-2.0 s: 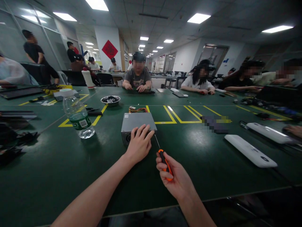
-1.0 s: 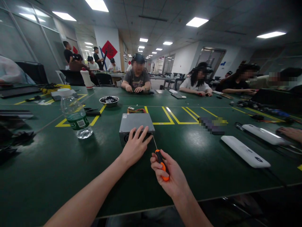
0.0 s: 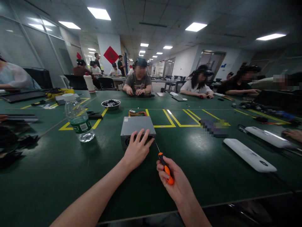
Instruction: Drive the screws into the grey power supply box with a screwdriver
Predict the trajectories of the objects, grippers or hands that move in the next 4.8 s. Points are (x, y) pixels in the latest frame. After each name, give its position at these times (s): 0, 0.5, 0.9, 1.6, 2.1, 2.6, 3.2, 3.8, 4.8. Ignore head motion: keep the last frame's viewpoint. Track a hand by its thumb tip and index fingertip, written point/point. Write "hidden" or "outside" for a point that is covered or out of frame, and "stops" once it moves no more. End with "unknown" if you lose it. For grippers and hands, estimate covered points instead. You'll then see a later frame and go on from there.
orange and black screwdriver: (163, 161) (166, 163) (173, 147) (160, 156) (158, 169) (157, 163) (156, 160) (156, 158) (151, 163)
left hand: (148, 146)/(154, 139) (148, 147)/(154, 139) (147, 146)/(154, 138) (145, 138)/(146, 138) (137, 136)/(141, 130) (141, 139)/(144, 131) stops
right hand: (163, 158)/(162, 157) (168, 165)/(169, 159) (171, 157)/(171, 146) (165, 167)/(160, 162) (161, 183)/(157, 181) (158, 172)/(155, 171) (157, 169)/(154, 167) (156, 168)/(154, 166) (150, 189)/(151, 173)

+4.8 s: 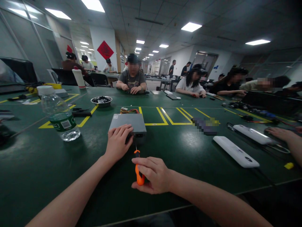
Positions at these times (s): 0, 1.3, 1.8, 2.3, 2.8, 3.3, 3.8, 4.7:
orange and black screwdriver: (138, 162) (139, 159) (144, 156) (140, 159) (141, 159) (141, 158) (139, 162) (141, 160)
right hand: (134, 191)/(136, 173) (140, 179)/(135, 174) (145, 166)/(141, 157) (141, 172)/(137, 158) (138, 169)/(139, 156) (140, 167)/(139, 157) (136, 170)/(139, 158) (142, 162)/(142, 159)

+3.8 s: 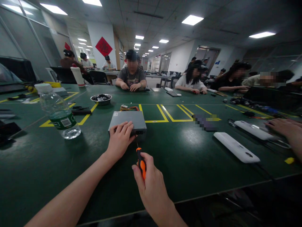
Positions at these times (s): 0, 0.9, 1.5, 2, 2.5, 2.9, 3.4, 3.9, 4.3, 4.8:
right hand: (136, 166)/(140, 154) (143, 159)/(142, 156) (139, 160)/(137, 160) (140, 156)/(135, 156) (140, 155)/(135, 154) (139, 154)/(136, 155) (139, 153)/(138, 154) (139, 154)/(136, 154) stops

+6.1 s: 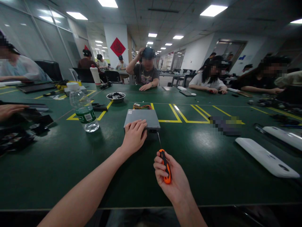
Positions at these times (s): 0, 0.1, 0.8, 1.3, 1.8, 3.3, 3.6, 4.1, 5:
left hand: (146, 131)/(149, 126) (146, 131)/(149, 126) (146, 131)/(148, 126) (146, 131)/(149, 126) (149, 136)/(154, 126) (152, 136)/(157, 126) (155, 132)/(158, 126) stops

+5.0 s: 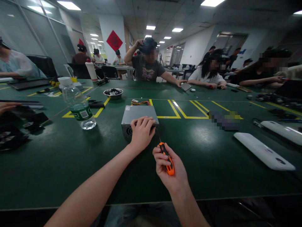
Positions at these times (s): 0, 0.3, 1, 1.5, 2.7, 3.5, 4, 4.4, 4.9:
orange and black screwdriver: (164, 153) (165, 154) (156, 156) (153, 154) (150, 154) stops
left hand: (154, 127)/(155, 123) (154, 127)/(155, 123) (137, 124)/(144, 117) (138, 125)/(145, 120) (140, 126)/(146, 121) stops
right hand: (163, 146)/(160, 146) (163, 146)/(161, 148) (155, 147)/(153, 150) (153, 146)/(150, 148) (150, 147)/(146, 147) (150, 148)/(148, 149) (149, 149)/(147, 150) (149, 148)/(146, 148) (150, 149)/(144, 148)

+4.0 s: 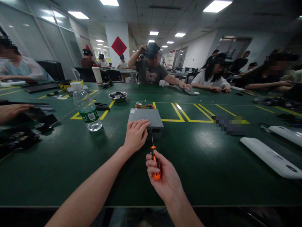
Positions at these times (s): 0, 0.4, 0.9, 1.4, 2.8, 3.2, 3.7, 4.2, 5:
orange and black screwdriver: (155, 157) (155, 157) (154, 158) (155, 157) (158, 153) (159, 155) (161, 153) stops
left hand: (146, 129)/(152, 124) (146, 129)/(152, 124) (146, 129)/(151, 124) (146, 130)/(152, 124) (152, 136)/(159, 133) (149, 133)/(154, 124) (149, 131)/(154, 123) (151, 130)/(154, 123) (150, 129)/(154, 123)
right hand: (155, 152)/(153, 153) (155, 151)/(151, 151) (155, 152)/(149, 151) (156, 152)/(150, 151) (157, 171)/(153, 158) (157, 172)/(153, 158) (161, 168)/(159, 161) (162, 164)/(160, 162) (164, 161)/(159, 157)

